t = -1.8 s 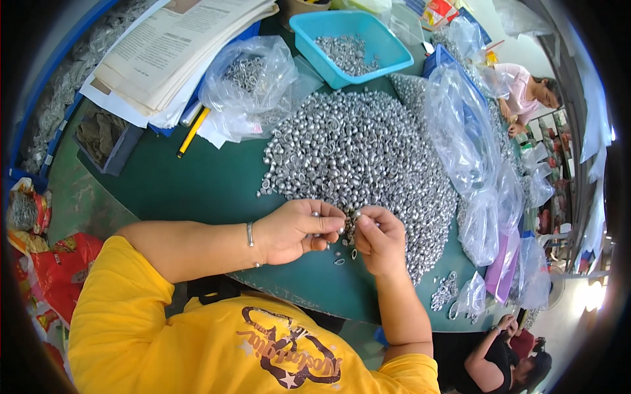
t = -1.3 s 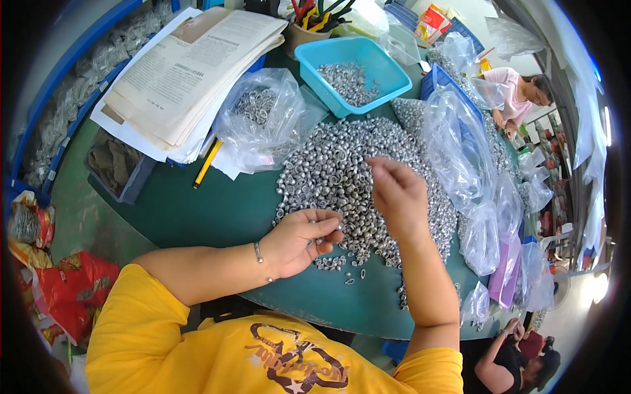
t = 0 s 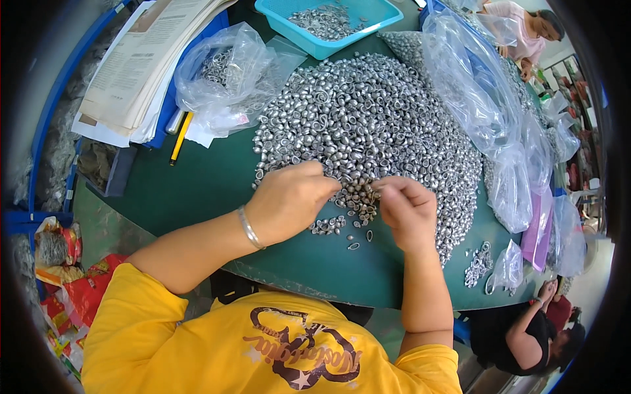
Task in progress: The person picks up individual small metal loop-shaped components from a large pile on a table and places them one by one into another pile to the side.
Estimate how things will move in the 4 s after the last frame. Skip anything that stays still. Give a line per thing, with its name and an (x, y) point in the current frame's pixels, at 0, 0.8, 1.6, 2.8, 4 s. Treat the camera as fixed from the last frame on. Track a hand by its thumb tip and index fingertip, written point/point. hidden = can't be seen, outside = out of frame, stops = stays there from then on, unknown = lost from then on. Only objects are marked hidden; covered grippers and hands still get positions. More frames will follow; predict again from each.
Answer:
left hand: (327, 193)/(334, 185) (322, 202)/(329, 194) (334, 214)/(332, 203) (346, 267)/(346, 285) unknown
right hand: (388, 189)/(383, 190) (359, 194)/(361, 186) (363, 197)/(365, 195) (382, 208)/(378, 208) (351, 206)/(353, 202)

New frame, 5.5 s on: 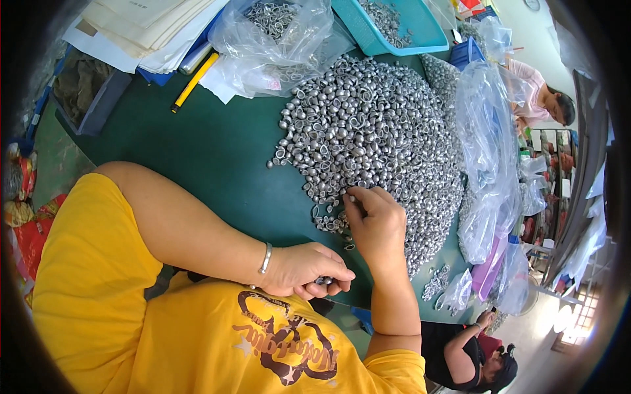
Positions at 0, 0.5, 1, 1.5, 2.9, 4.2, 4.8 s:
left hand: (351, 274)/(344, 288) (350, 245)/(357, 277) (351, 260)/(351, 277) (348, 274)/(346, 288) (338, 271)/(339, 285) unknown
right hand: (350, 197)/(353, 192) (355, 224)/(353, 217) (356, 226)/(351, 216) (400, 206)/(404, 194) (380, 219)/(376, 215) (363, 212)/(364, 204) (356, 211)/(359, 206)

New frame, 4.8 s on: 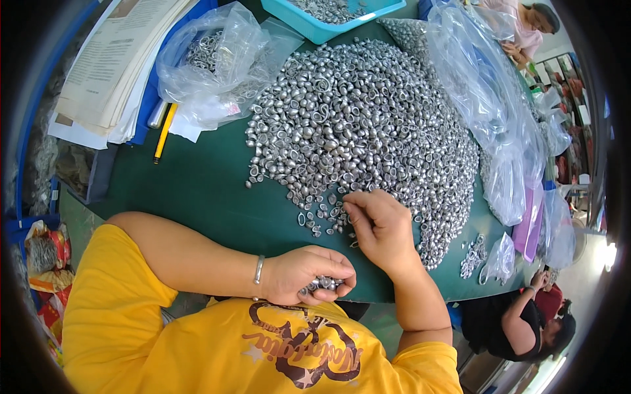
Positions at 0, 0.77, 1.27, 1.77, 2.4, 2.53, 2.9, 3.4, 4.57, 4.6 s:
small silver metal cap: hidden hidden hidden hidden (415, 224) (427, 230) (406, 217) hidden hidden hidden
right hand: (352, 205)/(353, 200) (340, 202)/(342, 197) (363, 224)/(364, 216) (378, 221)/(379, 214) (424, 220)/(417, 226) (436, 222)/(427, 226) (418, 210)/(408, 213) (397, 225)/(396, 222) (410, 218)/(394, 218) (412, 218)/(395, 219)

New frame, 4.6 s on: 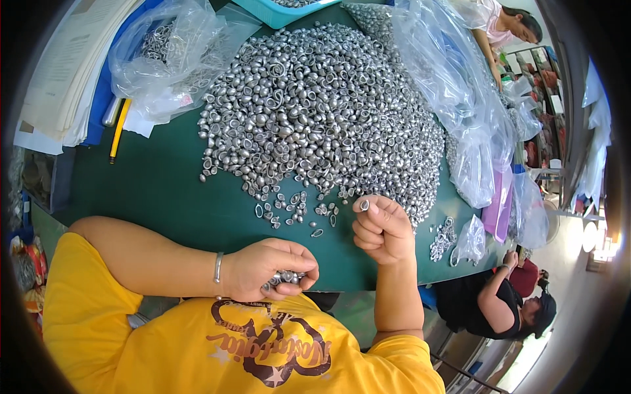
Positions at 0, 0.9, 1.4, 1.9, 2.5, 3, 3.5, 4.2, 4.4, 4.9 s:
small silver metal cap: hidden (347, 216) (348, 216) (380, 223) (365, 210) hidden hidden hidden hidden hidden
small bunch of silver metal caps: hidden hidden hidden (381, 236) (388, 216) hidden hidden (405, 225) stops
right hand: (376, 205)/(359, 206) (366, 216)/(365, 209) (351, 218)/(356, 214) (383, 219)/(375, 219) (371, 214)/(368, 208) (368, 208)/(371, 202) (371, 202)/(375, 202) (411, 207)/(400, 212) (359, 202)/(361, 198) (404, 207)/(398, 209)

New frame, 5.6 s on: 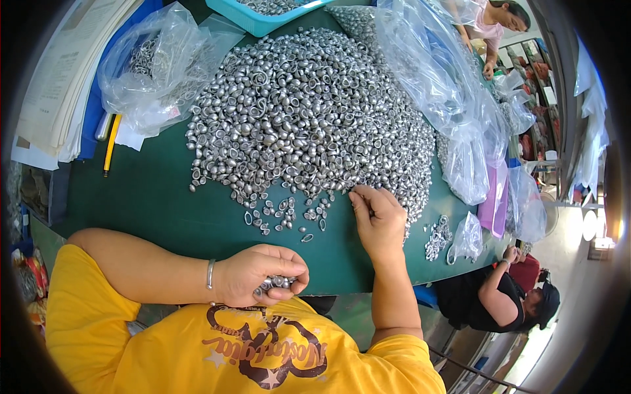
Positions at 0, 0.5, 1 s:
handful of silver metal caps: (276, 284) (275, 283) (278, 238)
left hand: (300, 267)/(301, 280) (296, 268)/(304, 281) (296, 209)/(303, 229)

